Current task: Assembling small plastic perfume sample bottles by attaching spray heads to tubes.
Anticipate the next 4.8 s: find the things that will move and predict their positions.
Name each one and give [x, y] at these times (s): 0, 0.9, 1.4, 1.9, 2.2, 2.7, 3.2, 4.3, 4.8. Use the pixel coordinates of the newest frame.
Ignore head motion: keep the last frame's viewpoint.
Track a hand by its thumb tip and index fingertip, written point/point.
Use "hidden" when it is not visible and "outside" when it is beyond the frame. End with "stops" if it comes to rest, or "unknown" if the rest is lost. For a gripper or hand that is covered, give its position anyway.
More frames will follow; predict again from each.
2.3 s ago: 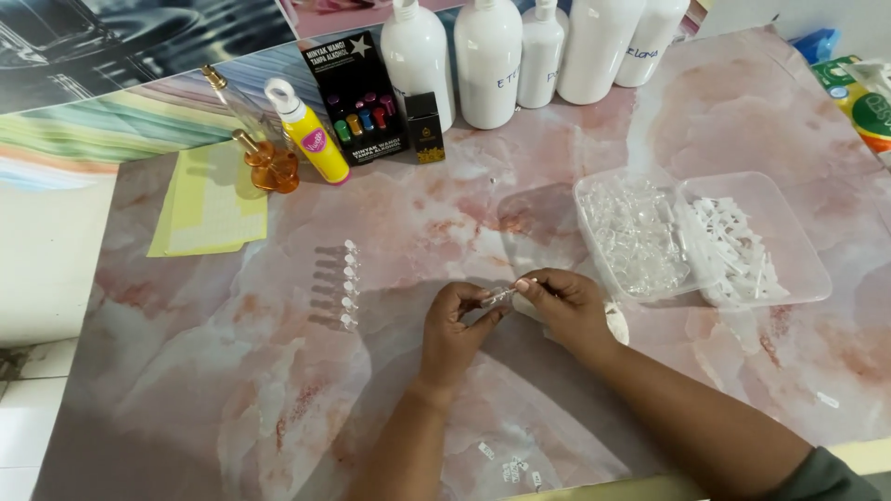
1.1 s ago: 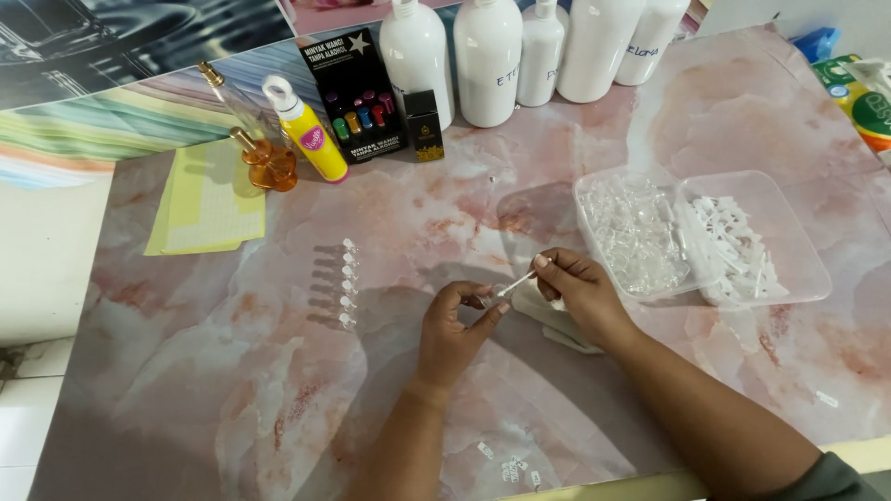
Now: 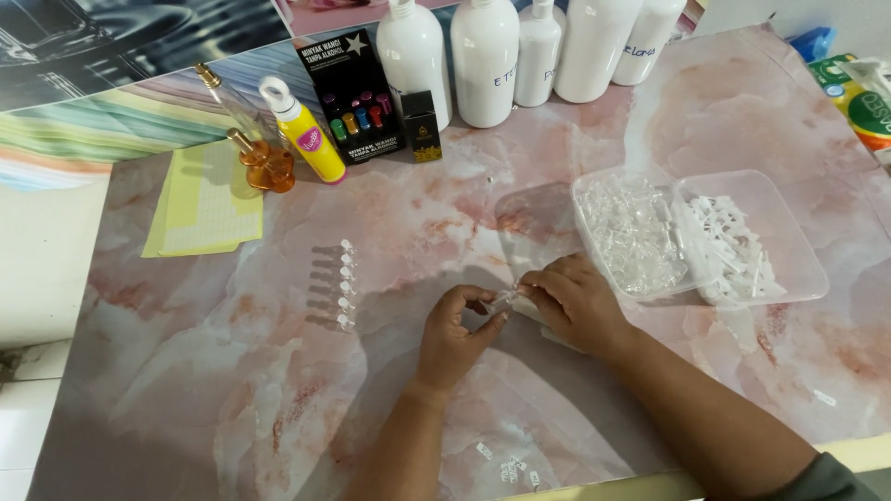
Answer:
white cotton swab: [512, 295] [512, 289] [510, 292] [507, 294] [503, 295] [497, 308] [513, 294] [511, 306] [503, 290]
left hand: [507, 314]/[492, 297] [471, 293]/[492, 305] [463, 291]/[479, 326] [463, 290]/[482, 305] [458, 286]/[478, 312] [451, 286]/[488, 312] [465, 289]/[493, 319] [475, 293]/[500, 319] [468, 291]/[494, 309]
right hand: [525, 285]/[523, 281] [528, 259]/[522, 286] [514, 321]/[506, 318] [522, 272]/[518, 288] [513, 289]/[504, 287] [508, 317]/[494, 314] [520, 269]/[513, 290] [519, 290]/[535, 304] [519, 270]/[516, 301]

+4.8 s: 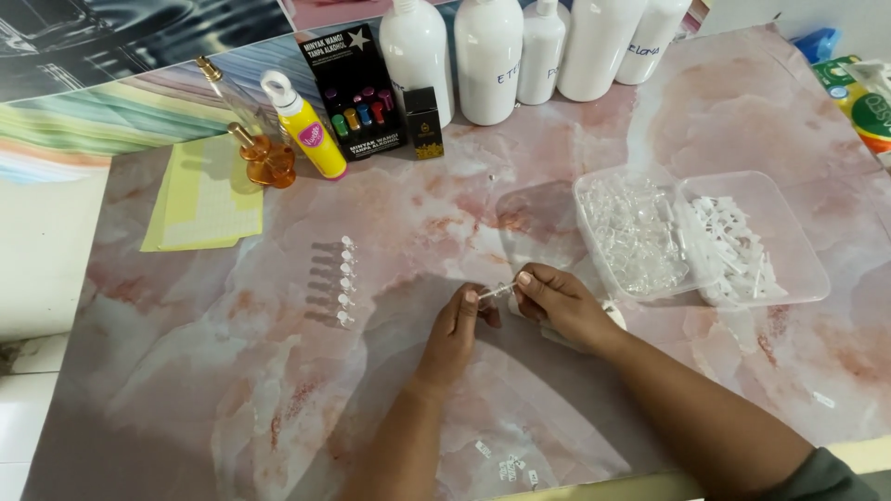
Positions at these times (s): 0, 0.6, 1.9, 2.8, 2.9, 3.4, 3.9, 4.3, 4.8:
small clear sample vial: [491, 296] [494, 298] [496, 296] [499, 297] [492, 292] [494, 291] [457, 273] [463, 277] [465, 272]
white cotton swab: [503, 289] [509, 293] [512, 288] [516, 293] [512, 288] [512, 294] [512, 263] [509, 261] hidden
left hand: [468, 291]/[494, 309] [474, 292]/[487, 318] [478, 296]/[489, 315] [484, 299]/[491, 299] [476, 294]/[492, 307] [479, 294]/[485, 288] [445, 277]/[454, 283] [469, 284]/[451, 249] [475, 277]/[463, 255]
right hand: [520, 270]/[516, 301] [515, 286]/[508, 278] [528, 284]/[523, 277] [521, 284]/[515, 303] [521, 282]/[512, 296] [517, 282]/[511, 293] [519, 272]/[517, 260] stops

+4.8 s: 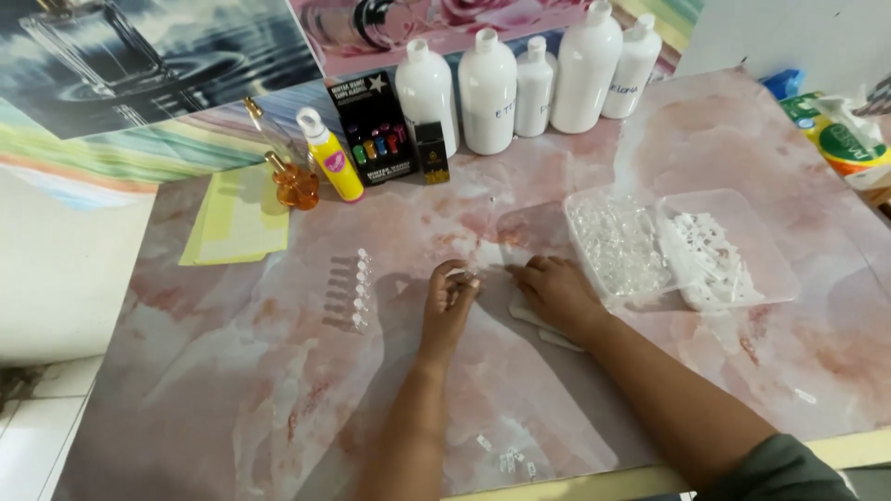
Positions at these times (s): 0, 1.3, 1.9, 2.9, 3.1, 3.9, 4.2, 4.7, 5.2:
small clear sample vial: [466, 277] [476, 280] [506, 291] [499, 299] hidden hidden hidden [490, 291] [501, 295]
white wiping cloth: [543, 320] [542, 311] [520, 276] [508, 285] [507, 289] [515, 294] [516, 296] [516, 305] [533, 316]
left hand: [476, 281]/[465, 263] [481, 290]/[469, 265] [524, 299]/[501, 268] [514, 310]/[492, 267] [509, 308]/[491, 268] [502, 295]/[504, 271] [508, 309]/[506, 286] [499, 297]/[492, 272] [503, 300]/[499, 294]
right hand: [518, 280]/[515, 273] [523, 285]/[521, 274] [533, 280]/[527, 267] [516, 296]/[499, 280] [515, 305]/[498, 288] [519, 308]/[501, 293] [523, 300]/[508, 288] [509, 294]/[506, 275] [514, 285]/[511, 281]

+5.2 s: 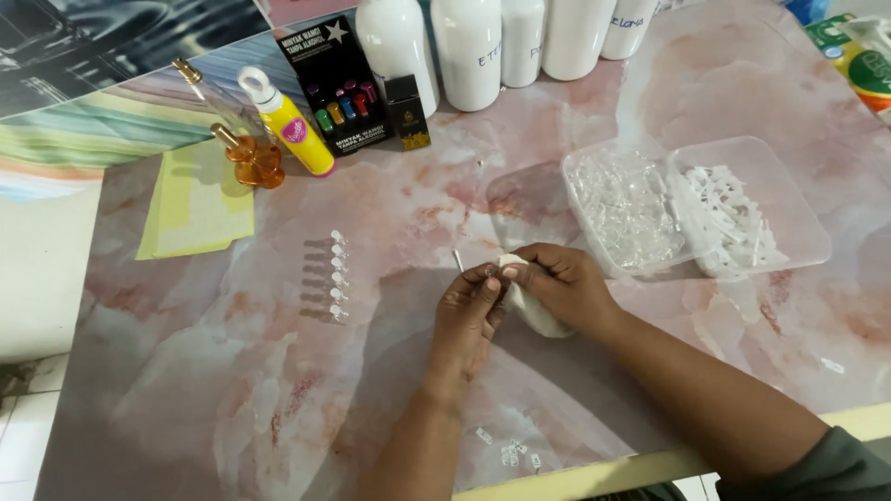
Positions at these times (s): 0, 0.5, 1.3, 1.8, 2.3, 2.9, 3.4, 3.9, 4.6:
small clear sample vial: [494, 273] [490, 269] [480, 270] [489, 270] [476, 269] [459, 282] hidden hidden hidden
white wiping cloth: [530, 302] [516, 289] [506, 286] [524, 299] [518, 307] [531, 289] [547, 314] [520, 285] [519, 273]
left hand: [496, 280]/[492, 272] [495, 274]/[487, 252] [488, 272]/[481, 254] [495, 275]/[484, 246] [487, 276]/[468, 248] [486, 276]/[432, 236] [517, 305]/[474, 239] [506, 297]/[467, 234] [505, 283]/[434, 235]
right hand: [508, 264]/[504, 259] [504, 275]/[496, 247] [504, 261]/[490, 247] [511, 262]/[503, 250] [489, 267]/[496, 252] [521, 245]/[517, 242] [522, 299]/[516, 280] [515, 286]/[514, 266] [513, 269]/[509, 251]

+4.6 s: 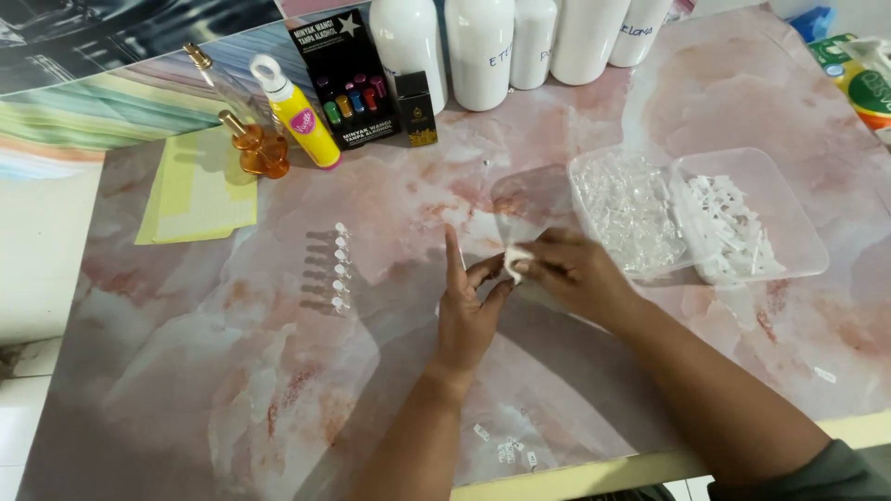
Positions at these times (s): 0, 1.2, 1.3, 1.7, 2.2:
small clear sample vial: hidden [489, 265] [501, 270] [506, 270] [498, 265]
white wiping cloth: [523, 271] [544, 311] [544, 311] [545, 310] [550, 293]
right hand: [518, 268]/[515, 249] [522, 269]/[515, 265] [521, 270]/[514, 266] [524, 268]/[518, 264] [536, 254]/[527, 248]

